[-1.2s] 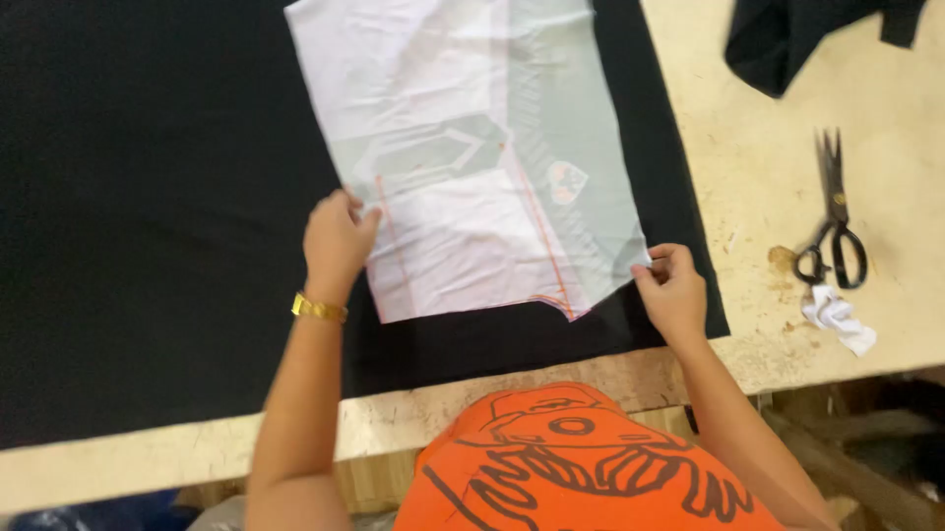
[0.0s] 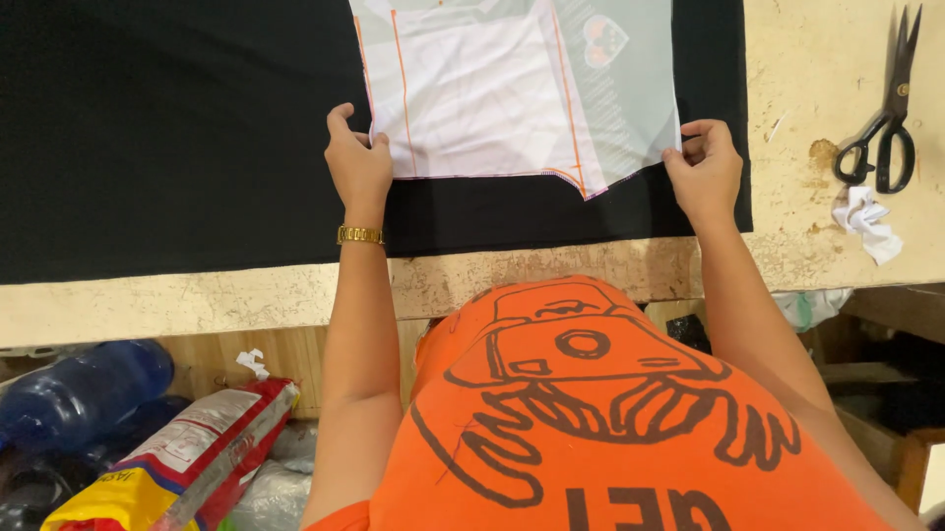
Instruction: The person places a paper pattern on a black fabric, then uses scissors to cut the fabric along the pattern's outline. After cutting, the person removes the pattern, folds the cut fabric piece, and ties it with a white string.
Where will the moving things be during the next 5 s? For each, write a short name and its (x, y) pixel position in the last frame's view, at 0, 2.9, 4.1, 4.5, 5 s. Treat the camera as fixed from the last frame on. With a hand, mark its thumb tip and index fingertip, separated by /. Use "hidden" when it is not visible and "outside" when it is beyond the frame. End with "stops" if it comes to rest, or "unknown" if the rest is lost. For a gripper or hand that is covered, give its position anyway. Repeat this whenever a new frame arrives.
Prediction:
white and grey printed pattern piece: (517, 59) outside outside outside outside
left hand: (378, 137)/(348, 110) outside (393, 111)/(381, 115) (386, 113)/(377, 109) (394, 125)/(380, 110)
right hand: (671, 154)/(686, 134) outside (663, 120)/(680, 125) (669, 117)/(684, 103) (701, 117)/(719, 94)

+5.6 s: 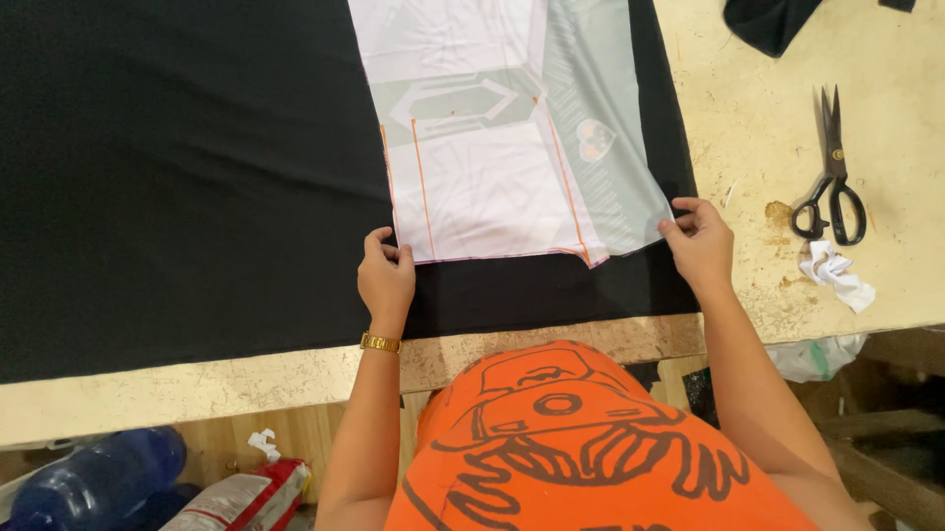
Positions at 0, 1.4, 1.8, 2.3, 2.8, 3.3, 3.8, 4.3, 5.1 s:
white and grey printed pattern piece: (511, 103) (507, 101) (508, 98) (504, 97) (505, 93) (508, 116) (513, 120) stops
left hand: (404, 250)/(389, 232) outside/(351, 8) outside/(355, 1) outside (414, 231)/(392, 228) (412, 229)/(401, 232) (408, 227)/(396, 232) (396, 231)/(382, 224) (396, 238)/(381, 224)
right hand: (665, 225)/(677, 205) outside/(635, 2) outside/(643, 0) (635, 21)/(654, 34) (650, 213)/(666, 215) (658, 211)/(666, 209) (656, 214)/(673, 195) (648, 226)/(669, 200) (650, 214)/(661, 206)

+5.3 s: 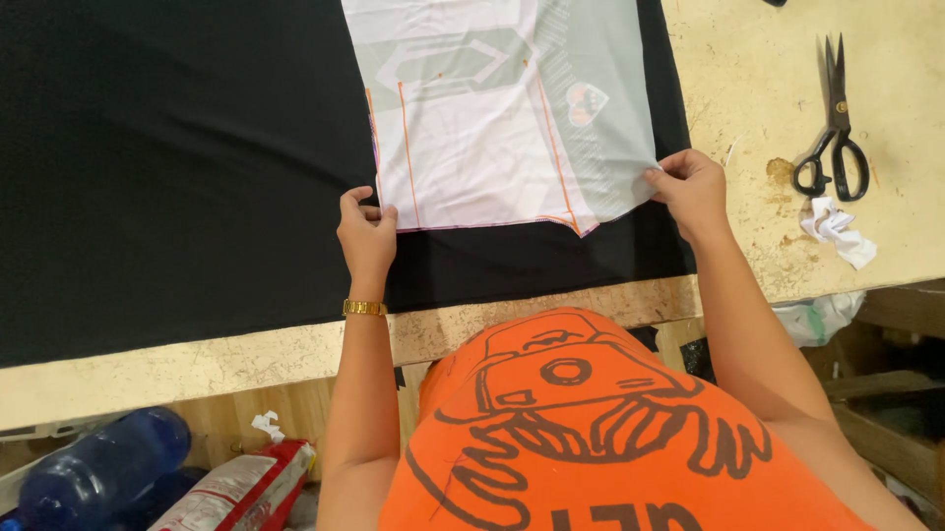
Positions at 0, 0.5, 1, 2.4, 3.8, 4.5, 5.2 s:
white and grey printed pattern piece: (505, 81) (499, 72) (503, 70) (499, 78) hidden (505, 192) (505, 192)
left hand: (387, 210)/(368, 193) (384, 223)/(363, 204) (384, 231)/(363, 217) (424, 1)/outside (376, 60)/(350, 46) (337, 258)/(311, 237) (348, 349)/(326, 332)
right hand: (647, 171)/(660, 166) (645, 186)/(664, 170) (646, 194)/(662, 181) unknown

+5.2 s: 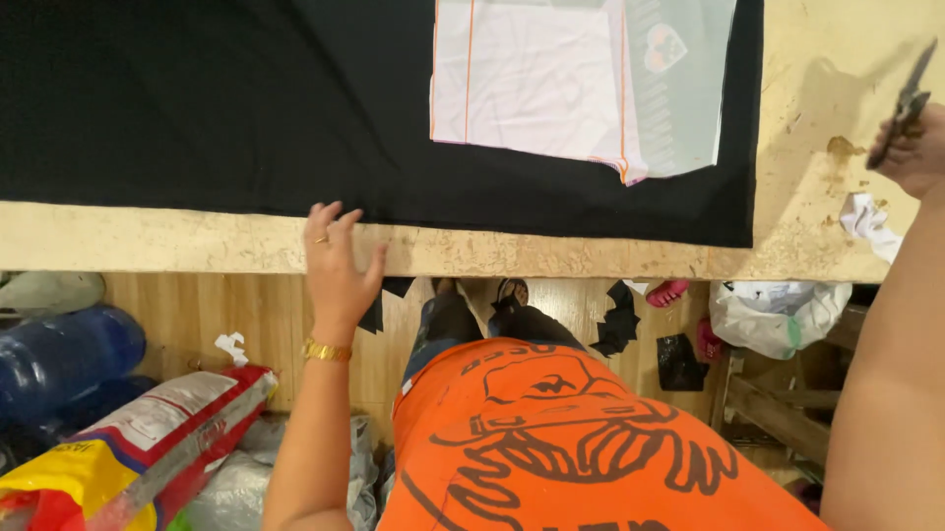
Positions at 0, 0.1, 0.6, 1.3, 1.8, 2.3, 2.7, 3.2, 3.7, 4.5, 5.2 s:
black tailor's scissors: (904, 109) (870, 115) (465, 327) (415, 281) (411, 259) (416, 213) (421, 168) (424, 126) (428, 77) (434, 5) outside
left hand: (378, 241)/(358, 216) (398, 239)/(388, 214) (406, 231)/(404, 227) (400, 230)/(399, 226) (395, 231)/(396, 228) (398, 232)/(396, 225) (401, 235)/(396, 225) (404, 239)/(396, 228) (405, 239)/(396, 227) (412, 236)/(400, 226) (409, 221)/(395, 218)
right hand: (888, 114)/(882, 129) (844, 145)/(842, 145) (463, 362)/(477, 374) (397, 308)/(406, 327) (392, 272)/(404, 297) (398, 226)/(406, 253) (403, 181)/(412, 217) (406, 136)/(417, 179) (410, 80)/(426, 133) outside/(431, 63) outside

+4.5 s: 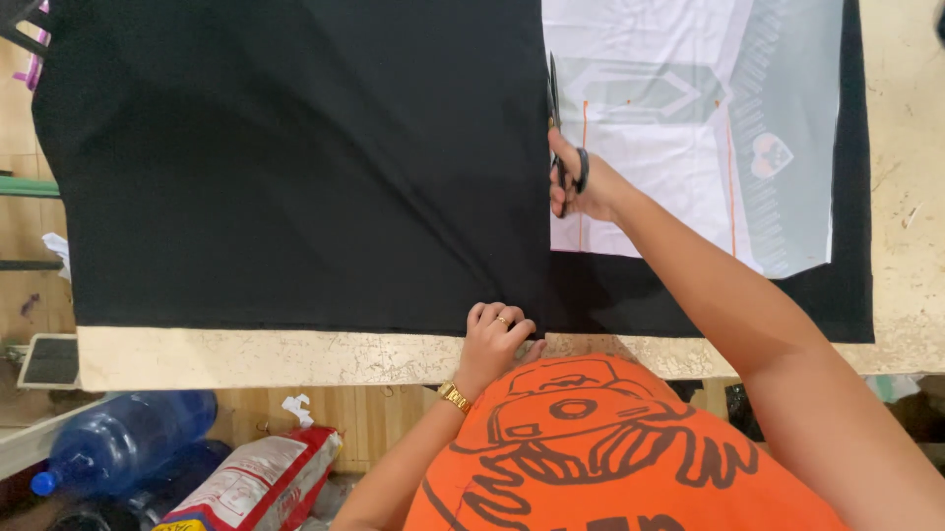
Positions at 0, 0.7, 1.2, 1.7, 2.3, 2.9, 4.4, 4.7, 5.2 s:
black tailor's scissors: (558, 130) (555, 79) (554, 39) outside outside outside (768, 365) (781, 433) (901, 399)
left hand: (540, 339)/(529, 331) (543, 330)/(528, 327) (546, 328)/(529, 324) (536, 312)/(528, 317) (537, 309)/(528, 314) (521, 305)/(526, 311) (544, 337)/(534, 323) (551, 349)/(542, 334) (742, 309)/(743, 291)
right hand: (550, 130)/(552, 178) (541, 80)/(556, 122) (539, 41)/(558, 82) outside/(550, 37) outside outside (748, 398)/(743, 406) (755, 454)/(753, 467) (859, 432)/(865, 427)

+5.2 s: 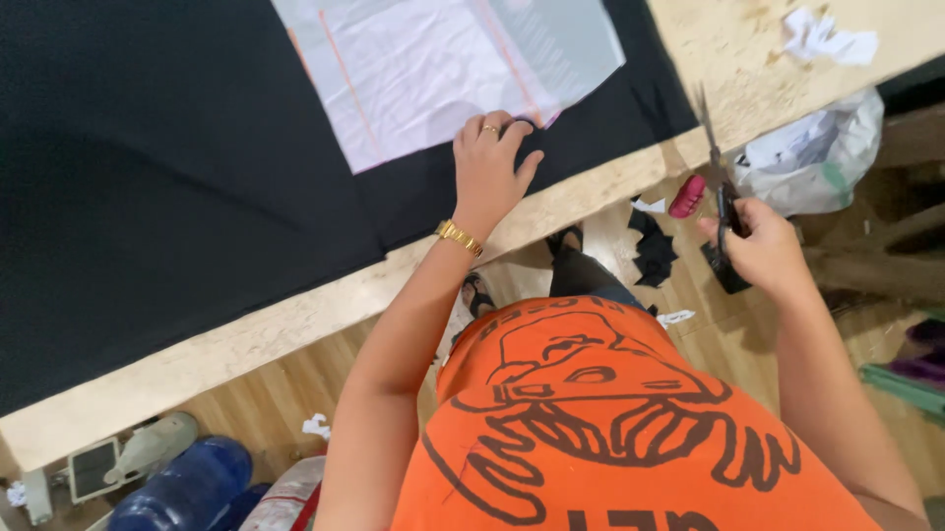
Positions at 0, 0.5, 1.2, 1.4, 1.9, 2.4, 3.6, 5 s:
white and grey printed pattern piece: (443, 62) (443, 62) (443, 62) (443, 62) outside (456, 25) stops
black tailor's scissors: (719, 174) (765, 18) (755, 2) (755, 2) (755, 2) (755, 2) (751, 28) (789, 104)
left hand: (536, 154)/(525, 136) (579, 94)/(569, 96) (446, 177)/(433, 164) (386, 166)/(371, 161) (368, 171)/(353, 171) (377, 177)/(365, 168) (522, 211)/(506, 183) (572, 196)/(545, 150)
right hand: (705, 225)/(718, 219) (759, 87)/(778, 67) (639, 93)/(640, 74) (603, 93)/(612, 81) (617, 72)/(640, 63) (631, 75)/(649, 62) (744, 72)/(761, 57) (801, 145)/(820, 145)

